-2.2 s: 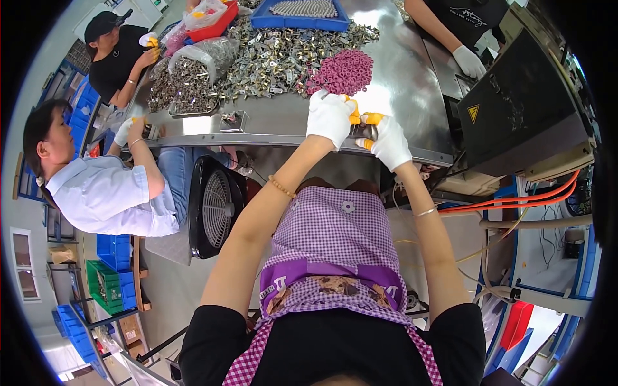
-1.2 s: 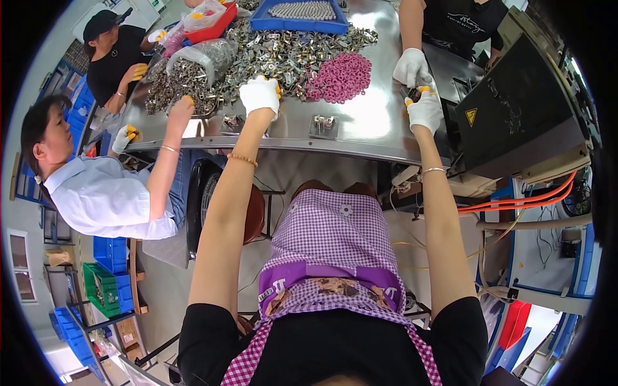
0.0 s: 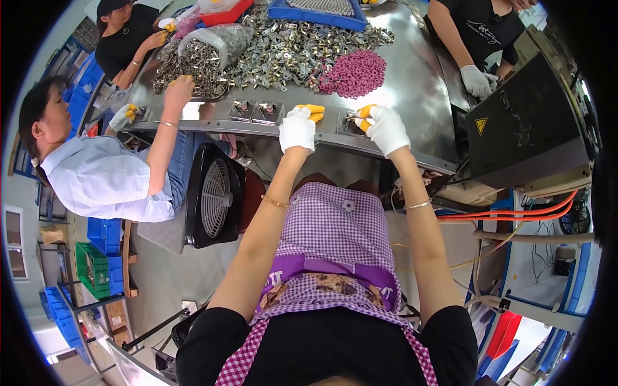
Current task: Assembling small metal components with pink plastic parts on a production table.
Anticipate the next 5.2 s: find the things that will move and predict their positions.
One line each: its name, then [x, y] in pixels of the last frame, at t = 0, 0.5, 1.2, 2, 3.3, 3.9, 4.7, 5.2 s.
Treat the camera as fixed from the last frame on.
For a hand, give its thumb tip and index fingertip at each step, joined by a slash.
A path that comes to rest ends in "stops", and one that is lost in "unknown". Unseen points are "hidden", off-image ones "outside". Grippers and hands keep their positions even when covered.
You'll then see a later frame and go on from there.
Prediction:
square metal assembly jig: [352, 123] [363, 129] [430, 100] [428, 96] hidden hidden hidden hidden
square metal assembly jig: [267, 112] [267, 112] [267, 112] [267, 112] [267, 112] [374, 128] [377, 129] [381, 124]
square metal assembly jig: [241, 110] [241, 110] [255, 109] [351, 122] stops
left hand: [319, 115]/[319, 109] [349, 115]/[346, 110] [255, 86]/[243, 88] [273, 88]/[273, 83] [309, 110]/[309, 102] [356, 108]/[354, 104] [360, 115]/[353, 114] [348, 100]/[344, 93]
right hand: [363, 120]/[363, 116] [359, 127]/[359, 117] [423, 104]/[433, 99] [422, 102]/[432, 97] [383, 97]/[384, 92] [377, 130]/[377, 123] [375, 128]/[376, 119] [385, 136]/[389, 119]

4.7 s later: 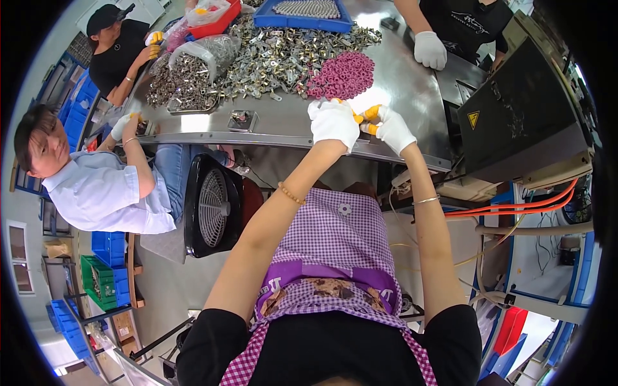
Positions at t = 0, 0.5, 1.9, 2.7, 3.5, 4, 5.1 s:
square metal assembly jig: [331, 127] [331, 127] [331, 127] [346, 129] [407, 100] [413, 94] hidden
square metal assembly jig: hidden [201, 123] [201, 123] [201, 123] [218, 121] [328, 127] [328, 127]
left hand: [347, 118]/[341, 116] [334, 104]/[330, 96] [313, 120]/[309, 116] [333, 115]/[332, 111] [220, 105]/[209, 110] [278, 98]/[272, 94] [305, 120]/[300, 113]
right hand: [364, 129]/[365, 120] [375, 136]/[377, 119] [376, 99]/[377, 95] [353, 128]/[353, 120] [407, 109]/[417, 101] [414, 103]/[424, 100] [377, 97]/[383, 95]

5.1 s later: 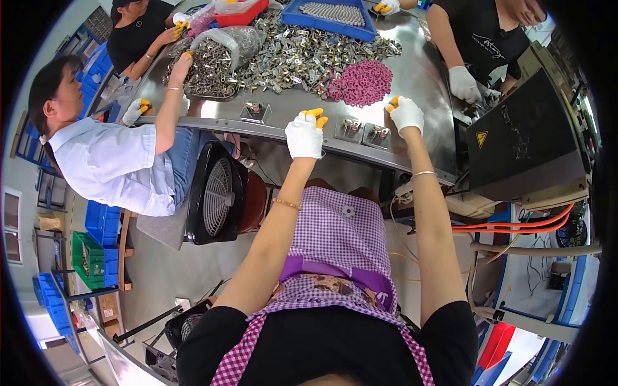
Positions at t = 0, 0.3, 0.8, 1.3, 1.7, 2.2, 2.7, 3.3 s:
square metal assembly jig: [377, 136] [377, 136] [387, 136] [406, 127] [433, 109] [431, 108] [435, 109] hidden
left hand: [320, 121]/[316, 113] [319, 119]/[316, 112] [371, 119]/[366, 115] [344, 106]/[335, 97] [321, 101]/[314, 95] [324, 112]/[318, 111] [333, 126]/[330, 120] [334, 128]/[330, 119]
right hand: [390, 106]/[396, 105] [389, 126]/[391, 122] [382, 138]/[383, 129] [402, 136]/[408, 125] [428, 114]/[438, 108] [427, 112]/[437, 108] [430, 115]/[439, 111] [329, 98]/[332, 96]

